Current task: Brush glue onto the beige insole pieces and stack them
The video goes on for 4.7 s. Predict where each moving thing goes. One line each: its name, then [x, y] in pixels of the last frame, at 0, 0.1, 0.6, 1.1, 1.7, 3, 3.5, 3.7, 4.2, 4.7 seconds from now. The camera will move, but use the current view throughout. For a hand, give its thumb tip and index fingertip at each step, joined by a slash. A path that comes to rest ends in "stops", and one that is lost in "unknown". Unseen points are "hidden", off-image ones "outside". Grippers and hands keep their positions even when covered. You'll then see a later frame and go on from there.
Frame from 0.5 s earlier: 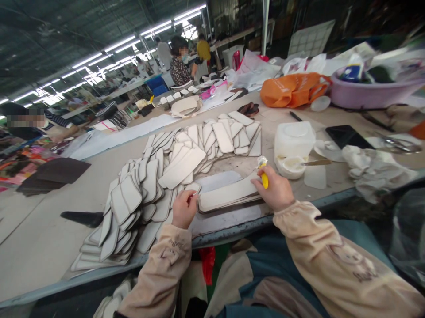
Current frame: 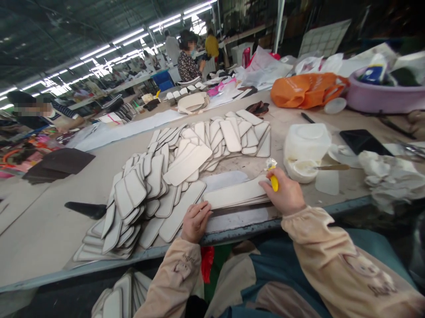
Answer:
yellow-handled glue brush: [273, 178] [273, 178] [273, 179] [274, 179] [238, 191] [269, 179] [274, 179] [276, 178] [288, 178] [280, 195]
beige insole piece: [236, 193] [236, 193] [235, 193] [235, 193] [236, 194] [237, 195] [235, 194] [236, 194] [227, 187] [223, 204]
left hand: [209, 212]/[213, 206] [209, 212]/[213, 207] [209, 212]/[213, 206] [209, 212]/[213, 206] [209, 212]/[214, 205] [239, 213]/[227, 192] [213, 202]/[206, 192] [210, 200]/[202, 196] [182, 186]/[184, 182] [181, 186]/[190, 182]
right hand: [263, 182]/[268, 177] [263, 182]/[268, 177] [266, 183]/[269, 179] [267, 183]/[269, 179] [233, 206]/[235, 200] [261, 190]/[264, 183] [263, 188]/[268, 180] [267, 187]/[270, 179] [267, 184]/[278, 179] [262, 203]/[271, 195]

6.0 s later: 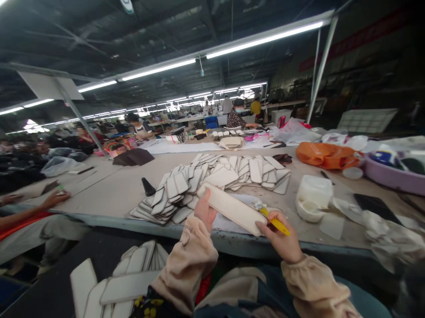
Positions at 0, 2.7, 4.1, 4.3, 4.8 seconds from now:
yellow-handled glue brush: [274, 220] [267, 197] [272, 203] [245, 205] [281, 210]
left hand: [209, 188]/[214, 186] [226, 214]/[230, 211] stops
right hand: [259, 223]/[269, 221] [255, 200]/[262, 196] [266, 199]/[266, 206] [244, 201]/[241, 209] [278, 204]/[276, 210]

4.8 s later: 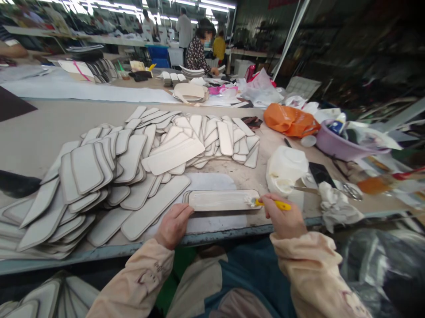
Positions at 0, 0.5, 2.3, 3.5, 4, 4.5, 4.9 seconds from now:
yellow-handled glue brush: [269, 204] [215, 218] [275, 201] [307, 192] [300, 188] [281, 188] [265, 190]
beige insole piece: [175, 155] [175, 155] [175, 155] [180, 151] [193, 158] [239, 192] [231, 195]
left hand: [189, 213]/[195, 209] [187, 213]/[194, 210] [190, 213]/[196, 210] [166, 163]/[167, 163] [176, 168]/[177, 164] [205, 189]/[204, 181] [200, 191]/[198, 184]
right hand: [266, 198]/[261, 204] [212, 220]/[213, 224] [271, 196]/[265, 201] [308, 187]/[296, 187] [291, 191]/[289, 186] [268, 189]/[275, 187] [255, 193]/[261, 189]

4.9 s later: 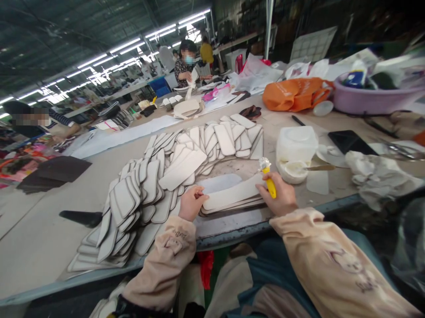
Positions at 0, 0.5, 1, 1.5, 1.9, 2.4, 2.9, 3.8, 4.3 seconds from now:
left hand: [207, 196]/[205, 190] [196, 205]/[197, 200] [205, 215]/[209, 210] [205, 216]/[210, 209] [202, 213]/[203, 204] [203, 203]/[201, 198] [204, 203]/[201, 198] [206, 203]/[200, 200] [197, 197]/[192, 196]

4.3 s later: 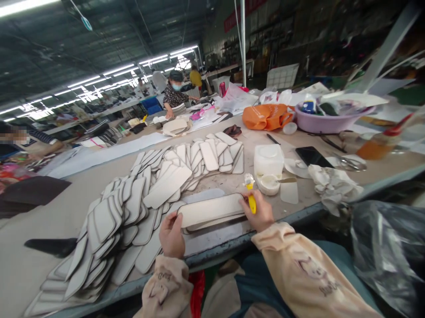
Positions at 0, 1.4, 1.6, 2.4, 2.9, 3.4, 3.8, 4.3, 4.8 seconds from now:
yellow-handled glue brush: [251, 196] [247, 210] [243, 210] [240, 212] [236, 213] [240, 216] [241, 218] [242, 214] [244, 215]
beige insole piece: [211, 209] [215, 210] [204, 205] [204, 204] [204, 206] [205, 206] [206, 207] [199, 204] [202, 204]
left hand: [179, 215]/[175, 214] [192, 212]/[196, 205] [185, 201]/[185, 198] [185, 198]/[190, 194] [182, 199]/[188, 195] [164, 190]/[164, 190] [165, 189]/[166, 189] [168, 185]/[169, 186] [173, 183]/[177, 182]
right hand: [241, 200]/[246, 197] [231, 217]/[244, 210] [230, 218]/[241, 211] [227, 222]/[237, 214] [224, 224]/[234, 215] [225, 226]/[235, 217] [226, 227]/[236, 218] [229, 224]/[239, 215] [230, 223]/[239, 216]

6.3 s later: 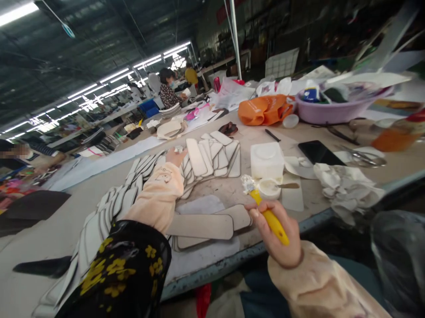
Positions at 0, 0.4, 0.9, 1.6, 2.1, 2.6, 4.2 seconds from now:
yellow-handled glue brush: [267, 212] [271, 215] [267, 216] [310, 200] [275, 189] [280, 187] [263, 203]
beige insole piece: [198, 226] [203, 229] [214, 229] [213, 231] [204, 231] [196, 231] [188, 237]
left hand: [188, 152]/[180, 149] [196, 252]/[200, 216] [214, 233]/[212, 208] [229, 239]/[221, 208] [179, 251]/[179, 240] [180, 253]/[181, 246] [180, 255]/[181, 252]
right hand: [254, 216]/[260, 215] [257, 219]/[262, 216] [257, 220]/[261, 218] [306, 197]/[297, 195] [268, 188]/[269, 187] [273, 184]/[275, 187] [259, 207]/[255, 201]

